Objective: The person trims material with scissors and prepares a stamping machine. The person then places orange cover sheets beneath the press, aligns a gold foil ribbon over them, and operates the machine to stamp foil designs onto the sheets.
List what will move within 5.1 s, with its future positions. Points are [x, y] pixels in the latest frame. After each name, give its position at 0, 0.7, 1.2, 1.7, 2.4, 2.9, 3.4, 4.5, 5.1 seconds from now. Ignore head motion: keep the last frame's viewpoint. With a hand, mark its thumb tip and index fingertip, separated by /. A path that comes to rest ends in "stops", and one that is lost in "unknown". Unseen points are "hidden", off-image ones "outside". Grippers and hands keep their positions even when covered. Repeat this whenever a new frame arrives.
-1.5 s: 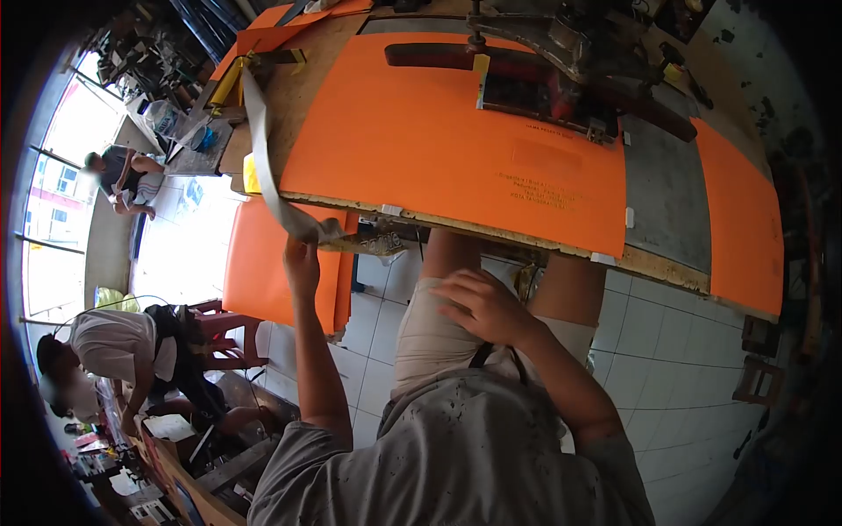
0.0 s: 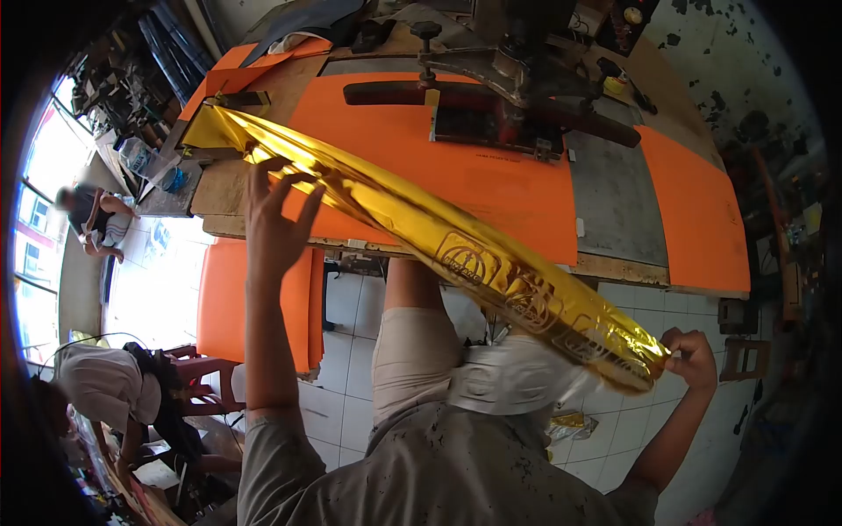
gold foil ribbon: [428, 230] [460, 163] [424, 127] [426, 129] [424, 126] [464, 141] stops
left hand: [318, 189]/[308, 179] [339, 143]/[339, 119] [352, 124]/[355, 101] [356, 124]/[358, 104] [357, 124]/[358, 112] [324, 139]/[332, 116] [457, 324]/[464, 325] [469, 311]/[477, 311] [468, 310]/[476, 311]
right hand: [662, 366]/[666, 362] [685, 216]/[695, 226] [671, 169]/[681, 176] [672, 168]/[679, 174] [670, 165]/[679, 171] [679, 165]/[688, 155] [635, 224]/[639, 218] [609, 229]/[617, 213] [601, 212]/[609, 197]

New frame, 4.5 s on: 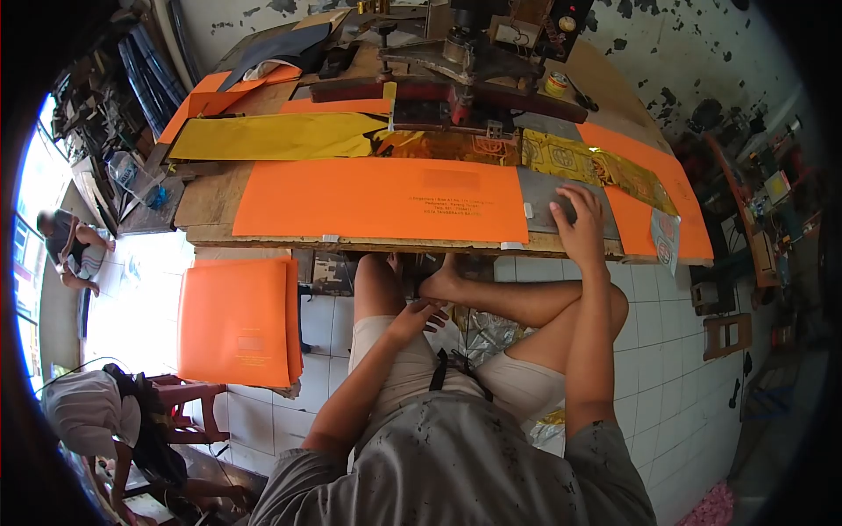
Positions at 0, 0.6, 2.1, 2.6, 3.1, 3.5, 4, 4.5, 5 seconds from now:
gold foil ribbon: [421, 143] [421, 143] [421, 143] [421, 145] [418, 148] [416, 172] [402, 229] [390, 245] [386, 244]
left hand: [438, 304]/[446, 305] [437, 304]/[445, 305] [440, 310]/[445, 317] [436, 310]/[444, 314] [437, 310]/[445, 311] [470, 315]/[479, 297] [499, 306]/[505, 280] [503, 310]/[514, 298] [512, 316]/[522, 304]
right hand: [555, 206]/[561, 192] [547, 194]/[553, 180] [550, 193]/[556, 181] [540, 183]/[545, 170] [544, 204]/[546, 191] [551, 260]/[552, 244] [539, 345]/[539, 323] [537, 353]/[535, 333] [554, 320]/[572, 278]

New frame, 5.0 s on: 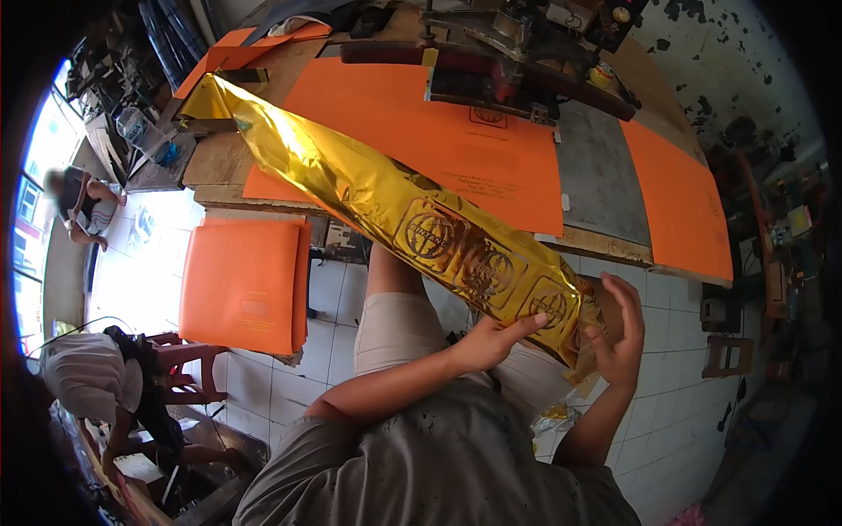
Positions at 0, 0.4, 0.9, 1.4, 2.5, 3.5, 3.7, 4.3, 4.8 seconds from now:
gold foil ribbon: [414, 224] [418, 218] [449, 179] [458, 124] [423, 99] [446, 103] [446, 103] [430, 114] [418, 172]
left hand: [539, 316]/[550, 303] [540, 335]/[548, 319] [277, 119]/[274, 94] [319, 106]/[317, 84] [324, 91]/[321, 74] [427, 300]/[434, 305] [423, 307]/[432, 309] [422, 318]/[432, 317] [507, 311]/[509, 262]
right hand: [583, 326]/[606, 283] [594, 319]/[590, 315] [651, 272]/[652, 278] [661, 183]/[667, 191] [642, 142]/[646, 144] [584, 176]/[585, 157] [575, 170]/[575, 154] [574, 179]/[577, 159] [554, 308]/[561, 276]

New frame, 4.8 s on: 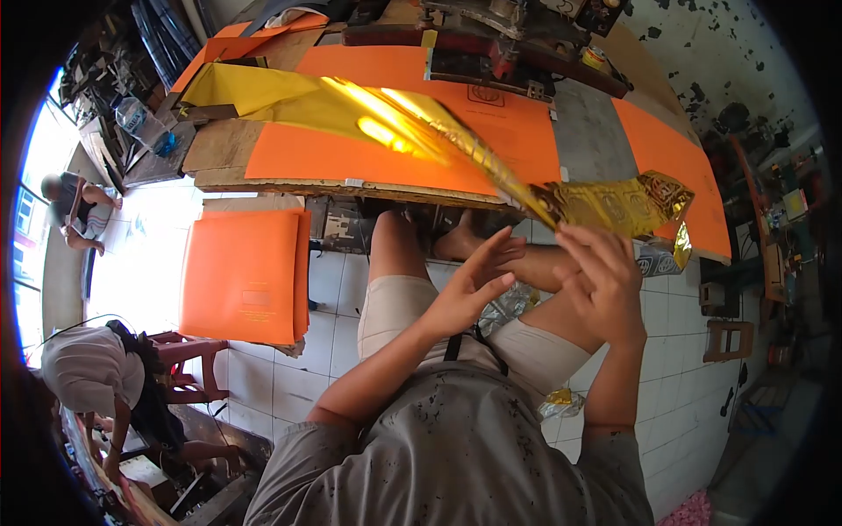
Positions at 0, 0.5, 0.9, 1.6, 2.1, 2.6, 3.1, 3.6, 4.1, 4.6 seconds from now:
gold foil ribbon: [428, 129] [416, 174] [323, 268] [191, 354] [248, 322] [239, 134] stops
orange cover sheet: [388, 160] [388, 160] [388, 160] [388, 160] [388, 160] [388, 160] [413, 112] [423, 127] [418, 209] [417, 206]
left hand: [514, 277]/[513, 230] [494, 302]/[514, 272] [360, 393]/[418, 316] [128, 312]/[137, 293] [225, 303]/[217, 311] [293, 163]/[276, 146] [270, 148]/[256, 129] [215, 155]/[200, 133] [224, 295]/[218, 254] [225, 292]/[225, 249]
right hand: [561, 270]/[566, 238] [548, 349]/[567, 299] [551, 326]/[536, 270] [602, 235]/[626, 214] [596, 216]/[609, 194] [540, 168]/[565, 154] [537, 167]/[556, 152] [562, 190]/[571, 171] [545, 296]/[553, 252] [549, 257]/[555, 223]

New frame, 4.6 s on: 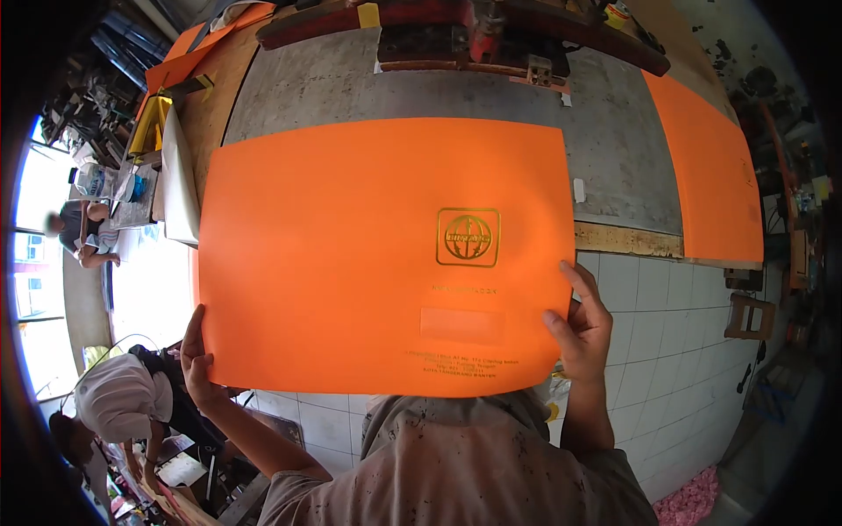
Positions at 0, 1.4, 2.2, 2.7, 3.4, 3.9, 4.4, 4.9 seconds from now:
orange cover sheet: [384, 252] [396, 234] [409, 237] [416, 251] [745, 256] [807, 202] [764, 190] [734, 199]
left hand: [210, 359]/[204, 306] [327, 300]/[323, 251] [469, 290]/[476, 237] [394, 284]/[387, 241] [426, 322]/[384, 275] [588, 340]/[587, 321] [715, 290]/[703, 243] [717, 276]/[714, 228]
right hand: [548, 313]/[561, 265] [551, 302]/[574, 246] [564, 302]/[576, 254] [570, 316]/[581, 261] unknown

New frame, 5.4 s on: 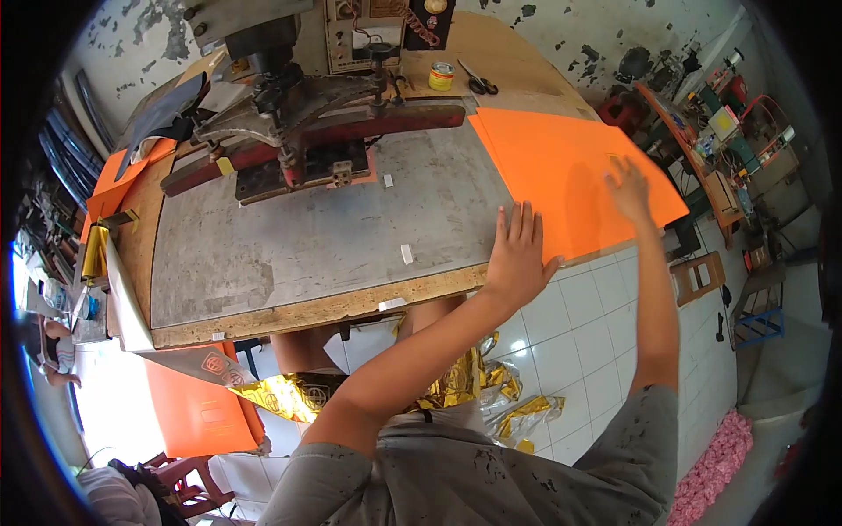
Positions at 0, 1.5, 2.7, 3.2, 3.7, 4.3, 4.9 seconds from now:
orange cover sheet: [200, 410] [196, 402] [203, 349] [281, 359] [252, 286] [251, 268] [257, 256]
left hand: [558, 257]/[538, 217] [209, 428]/[218, 429] [173, 457]/[160, 454] [187, 409]/[164, 379] [145, 312]/[125, 287] [226, 355]/[214, 328] [223, 340]/[212, 309]
right hand: [605, 175]/[616, 159] [459, 311]/[466, 279] [258, 364]/[244, 348] [434, 317]/[436, 287] [377, 222]/[383, 195] [376, 322]/[379, 279] [401, 319]/[396, 281]

